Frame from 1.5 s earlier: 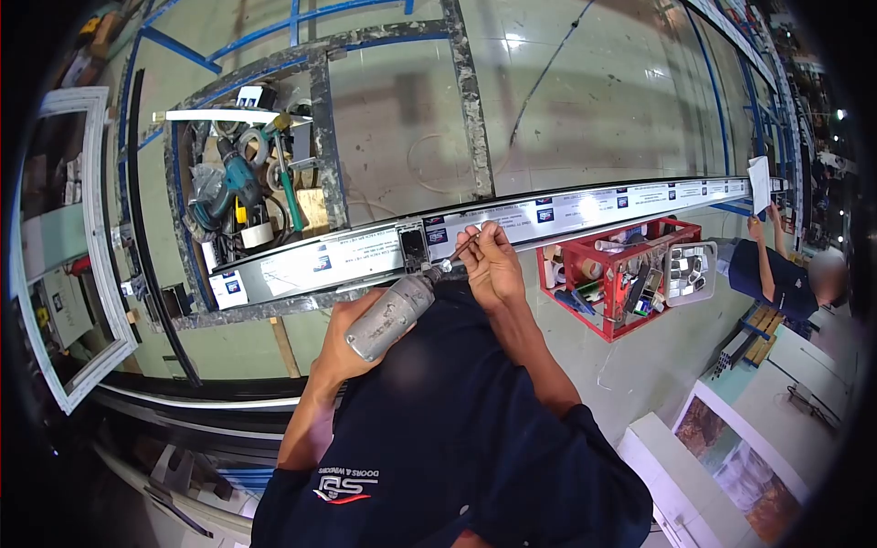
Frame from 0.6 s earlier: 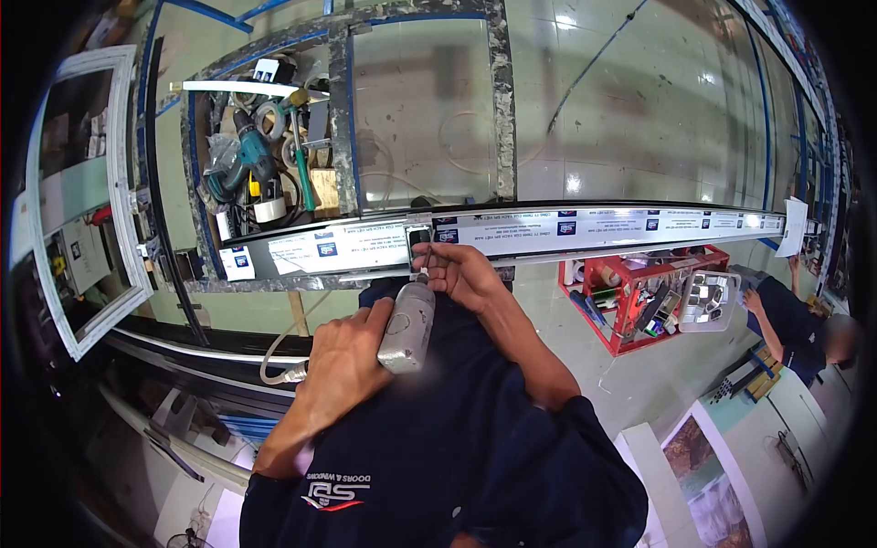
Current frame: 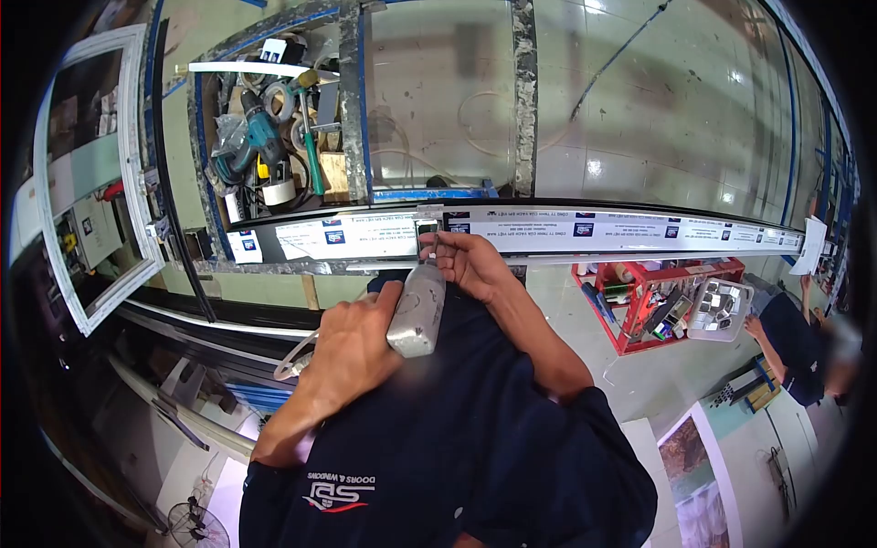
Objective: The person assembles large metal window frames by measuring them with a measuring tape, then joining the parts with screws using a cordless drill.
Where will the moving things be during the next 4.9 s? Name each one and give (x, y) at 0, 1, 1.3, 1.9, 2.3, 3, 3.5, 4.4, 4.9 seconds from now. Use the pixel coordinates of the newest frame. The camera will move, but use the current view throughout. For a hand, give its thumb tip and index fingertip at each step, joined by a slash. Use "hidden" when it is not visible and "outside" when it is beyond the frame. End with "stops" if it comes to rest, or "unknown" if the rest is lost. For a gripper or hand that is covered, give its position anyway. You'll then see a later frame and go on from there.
grey pneumatic screwdriver: (418, 311) (450, 245) (452, 249) (467, 259) (439, 283) (430, 401) (485, 417) (655, 339) (666, 316)
left hand: (398, 337)/(394, 296) (412, 303)/(404, 275) (410, 311)/(401, 277) (411, 300)/(404, 273) (410, 297)/(397, 252) (423, 377)/(419, 332) (487, 397)/(490, 360) (580, 312)/(575, 298) (533, 315)/(521, 302)
right hand: (443, 232)/(424, 242) (381, 316)/(408, 306) (389, 316)/(416, 309) (397, 314)/(417, 309) (473, 277)/(457, 227) (483, 281)/(492, 274) (559, 320)/(565, 298) (667, 332)/(660, 324) (675, 308)/(666, 308)

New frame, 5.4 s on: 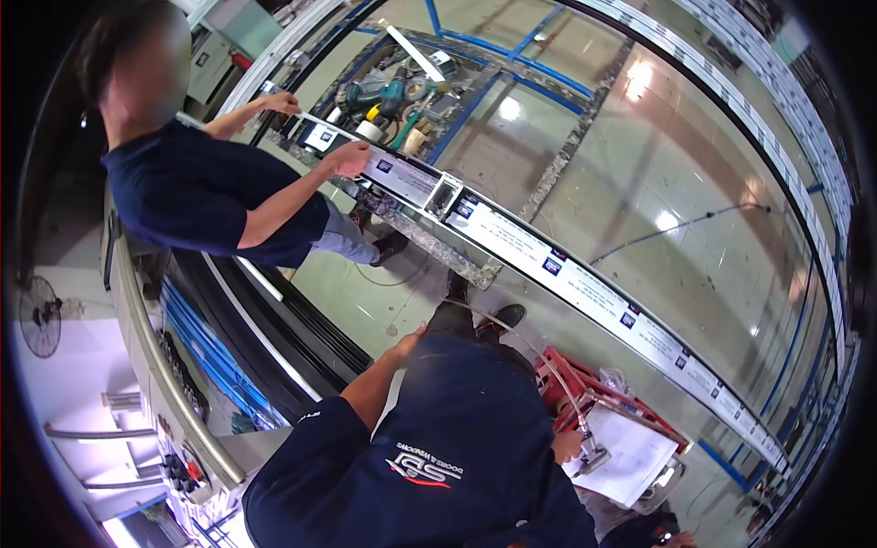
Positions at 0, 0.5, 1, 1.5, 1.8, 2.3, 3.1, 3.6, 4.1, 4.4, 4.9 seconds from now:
left hand: (424, 322)/(435, 340) (412, 323)/(427, 331) (413, 301)/(420, 304) (409, 286)/(414, 290) (406, 280)/(409, 287) (409, 277)/(413, 285) (407, 272)/(409, 282) stops
right hand: (570, 432)/(573, 441) (565, 362)/(559, 365) (555, 319)/(553, 320) (568, 301)/(556, 297) (556, 284)/(556, 291) (557, 284)/(548, 286) stops

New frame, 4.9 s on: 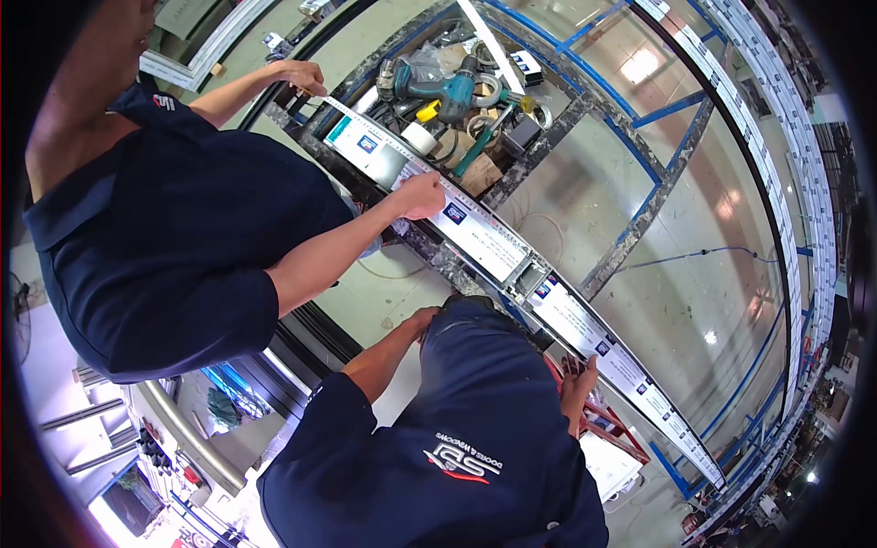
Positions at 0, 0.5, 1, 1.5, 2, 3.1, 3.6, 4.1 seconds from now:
left hand: (448, 314)/(447, 319) (440, 327)/(438, 330) (386, 248)/(398, 249) (409, 227)/(392, 221) (408, 229)/(386, 229) (408, 234)/(393, 220) (407, 238)/(403, 222) (406, 230)/(393, 219)
right hand: (596, 355)/(585, 350) (590, 354)/(571, 360) (581, 273)/(581, 278) (558, 124)/(548, 138) (558, 123)/(551, 143) (555, 122)/(551, 141) (556, 123)/(556, 141) (558, 125)/(558, 139)

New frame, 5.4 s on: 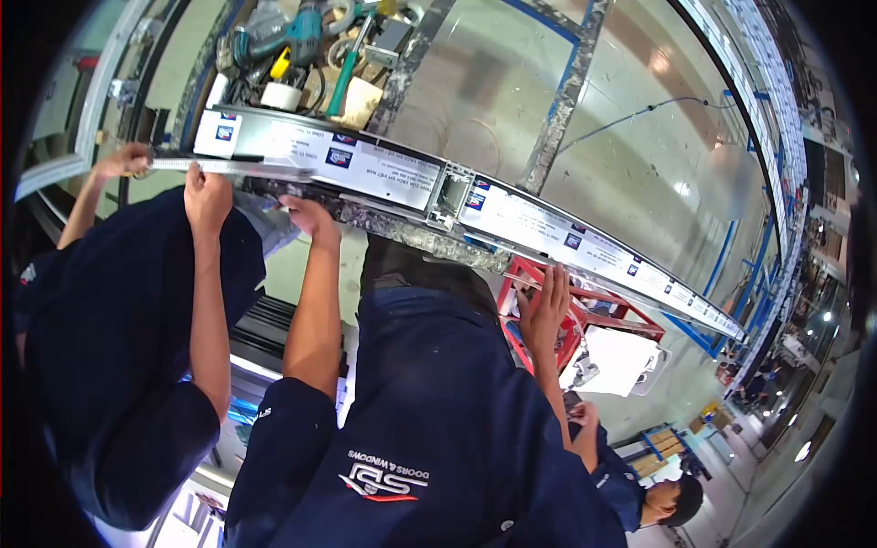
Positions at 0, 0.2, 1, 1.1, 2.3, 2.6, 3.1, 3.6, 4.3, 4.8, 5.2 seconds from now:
grey pneumatic screwdriver: (580, 367) (580, 367) (587, 379) (581, 372) (573, 478) (499, 396) (486, 242) (497, 225) (529, 219) (523, 204) (530, 193)
left hand: (281, 195)/(297, 205) (336, 220)/(331, 223) (490, 215)/(485, 204) (496, 258)/(492, 241) (400, 361)/(410, 313) (383, 386)/(365, 324) (410, 290)/(398, 273) (421, 284)/(412, 262) (422, 283)/(429, 233) (437, 265)/(418, 239) (452, 267)/(427, 249)
right hand: (535, 287)/(548, 273) (523, 316)/(529, 309) (577, 350)/(571, 351) (572, 343)/(574, 347) (453, 406)/(475, 331) (403, 333)/(389, 297) (505, 186)/(512, 174) (462, 221)/(456, 202) (464, 224)/(453, 205) (473, 228)/(463, 208) (466, 236)/(460, 203)

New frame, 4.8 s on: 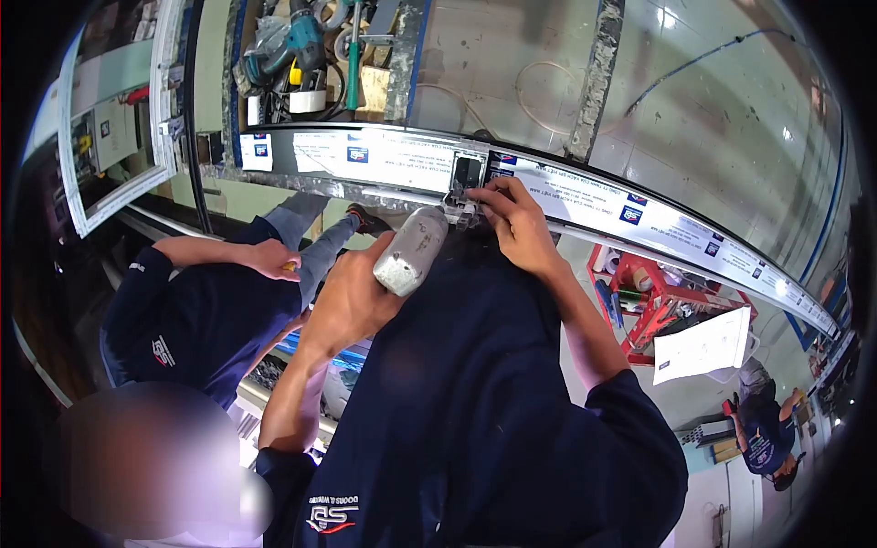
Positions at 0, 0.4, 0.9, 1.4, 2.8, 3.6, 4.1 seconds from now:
grey pneumatic screwdriver: (411, 251) (418, 255) (412, 252) (411, 253) (382, 253) (432, 215) (443, 210)
left hand: (416, 273)/(405, 245) (429, 277)/(414, 254) (419, 286)/(411, 249) (415, 284)/(412, 248) (395, 291)/(387, 272) (439, 251)/(438, 217) (431, 246)/(435, 199)
right hand: (491, 214)/(474, 195) (485, 223)/(471, 189) (484, 229)/(473, 185) (489, 224)/(483, 180) (488, 210)/(478, 191) (490, 199)/(488, 178) (495, 197)/(495, 173)

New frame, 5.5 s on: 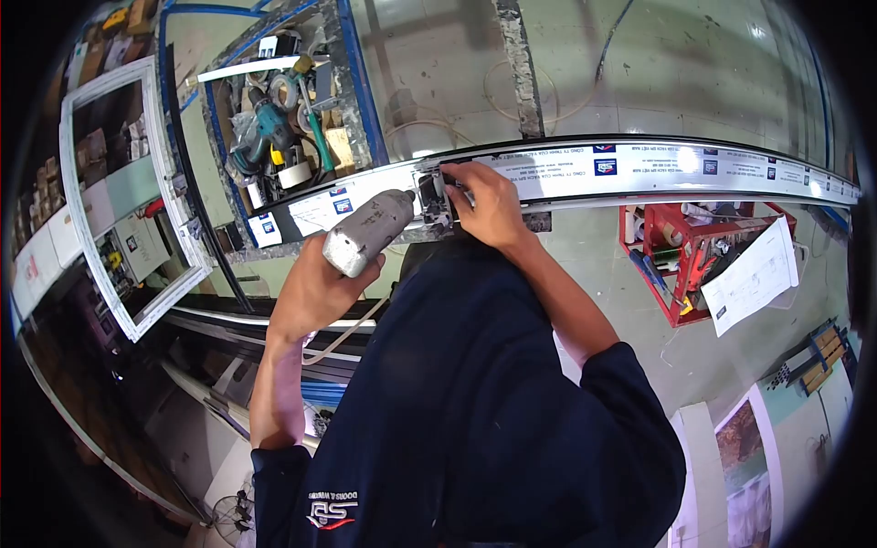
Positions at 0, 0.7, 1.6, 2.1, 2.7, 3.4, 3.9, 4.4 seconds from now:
grey pneumatic screwdriver: (367, 232) (309, 296) (231, 179) (237, 122) stops
yellow tape measure: (277, 155) (277, 155) (277, 155) (274, 148) (278, 261) (224, 257) (224, 234) (234, 226)
left hand: (380, 262)/(373, 247) (315, 319)/(314, 307) (223, 208)/(205, 188) (272, 158)/(264, 156) (267, 276)/(251, 262) (228, 263)/(231, 257) (221, 237)/(223, 228) (233, 223)/(234, 218)
right hand: (452, 188)/(449, 169) (444, 187)/(429, 175) (416, 186)/(404, 179) (315, 239)/(307, 232) (264, 269)/(268, 245) (377, 208)/(393, 196) (272, 252)/(279, 240) (218, 252)/(219, 238)

